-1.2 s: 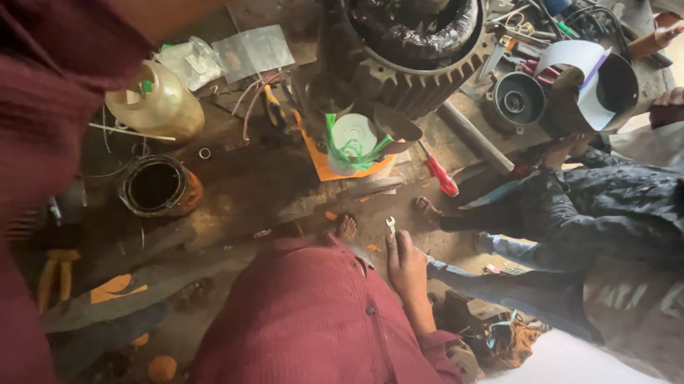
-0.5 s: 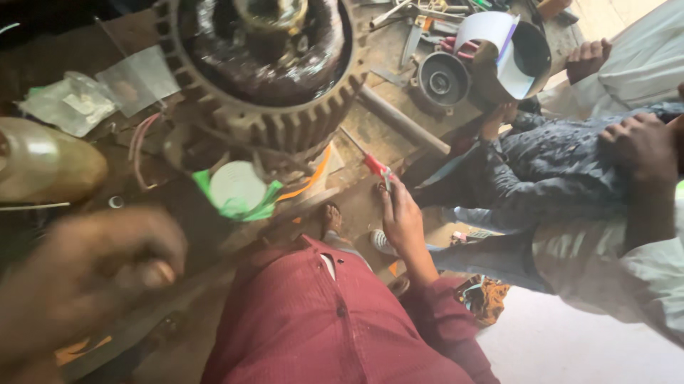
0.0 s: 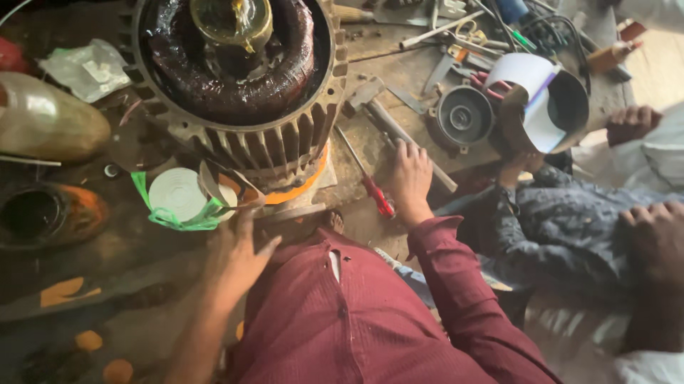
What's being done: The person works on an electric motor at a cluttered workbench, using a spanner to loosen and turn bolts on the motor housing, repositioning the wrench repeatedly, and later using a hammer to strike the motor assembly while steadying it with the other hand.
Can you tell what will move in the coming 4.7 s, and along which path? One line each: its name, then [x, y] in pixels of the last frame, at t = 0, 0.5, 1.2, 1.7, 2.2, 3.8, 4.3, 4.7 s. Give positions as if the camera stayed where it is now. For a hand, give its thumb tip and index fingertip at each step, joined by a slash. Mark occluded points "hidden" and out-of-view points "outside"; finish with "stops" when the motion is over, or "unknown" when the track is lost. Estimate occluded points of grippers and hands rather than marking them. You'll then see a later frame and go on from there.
finned electric motor: [240, 85] [240, 85] [240, 85] [228, 85] [235, 98] hidden [235, 186] [227, 167]
left hand: [278, 241]/[253, 202] [326, 217]/[303, 197] [316, 211]/[311, 206] [256, 217]/[244, 232] [234, 192]/[230, 191] unknown
right hand: [382, 168]/[389, 144] [370, 168]/[361, 147] [341, 99]/[342, 77] [323, 137]/[326, 133] [339, 143]/[340, 134] [302, 233]/[305, 198] [299, 245]/[307, 204] [390, 170]/[402, 149]

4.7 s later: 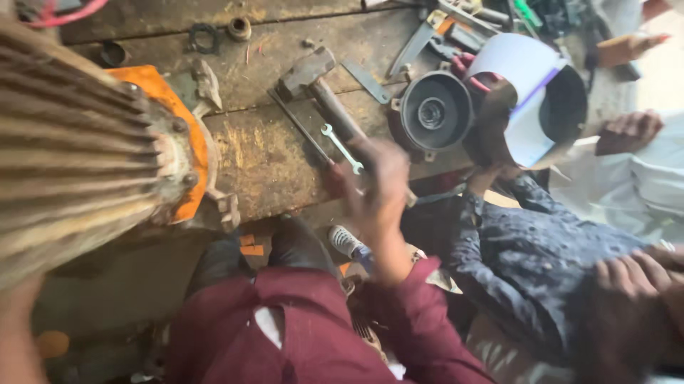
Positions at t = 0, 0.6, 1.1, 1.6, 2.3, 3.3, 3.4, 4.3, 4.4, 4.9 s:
finned electric motor: [38, 201] outside stops
round metal motor end cover: [433, 112] [441, 90] [408, 148] [286, 196] hidden hidden hidden hidden hidden hidden
right hand: [338, 170]/[353, 147] [416, 109]/[423, 100] [442, 174]/[472, 157] [380, 214]/[360, 193] outside unknown

